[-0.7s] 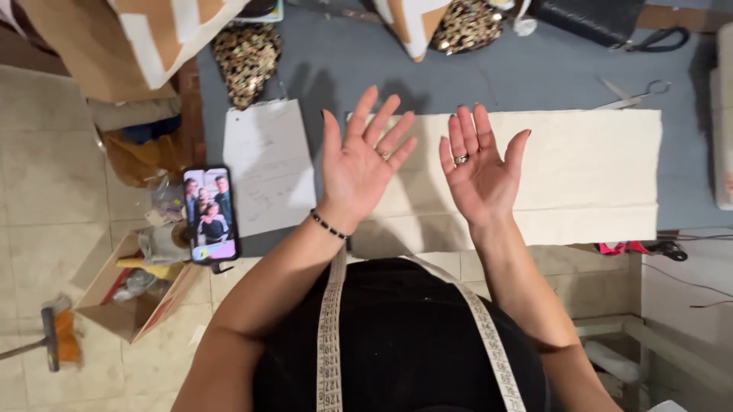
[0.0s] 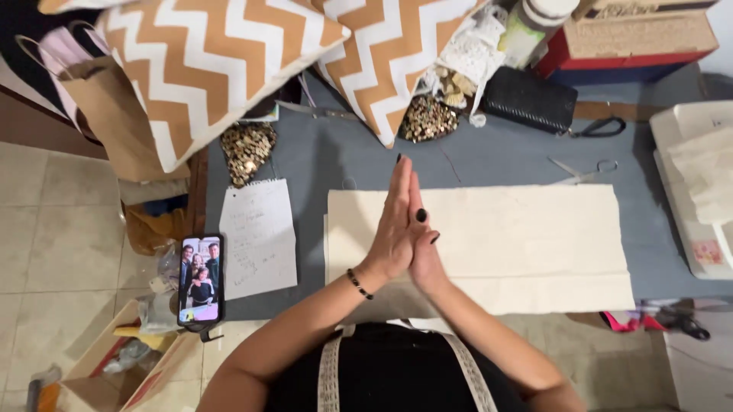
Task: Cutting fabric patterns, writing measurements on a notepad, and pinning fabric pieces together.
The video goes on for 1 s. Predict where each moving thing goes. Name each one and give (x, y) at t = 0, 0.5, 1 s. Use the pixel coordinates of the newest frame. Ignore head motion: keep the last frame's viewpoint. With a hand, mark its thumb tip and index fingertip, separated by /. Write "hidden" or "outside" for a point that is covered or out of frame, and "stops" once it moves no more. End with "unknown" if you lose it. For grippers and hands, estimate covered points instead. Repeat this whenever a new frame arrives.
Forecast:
left hand: (432, 222)/(409, 160) (112, 280)/(114, 244) (452, 186)/(473, 133)
right hand: (495, 235)/(469, 154) (704, 294)/(699, 266) (510, 203)/(516, 185)

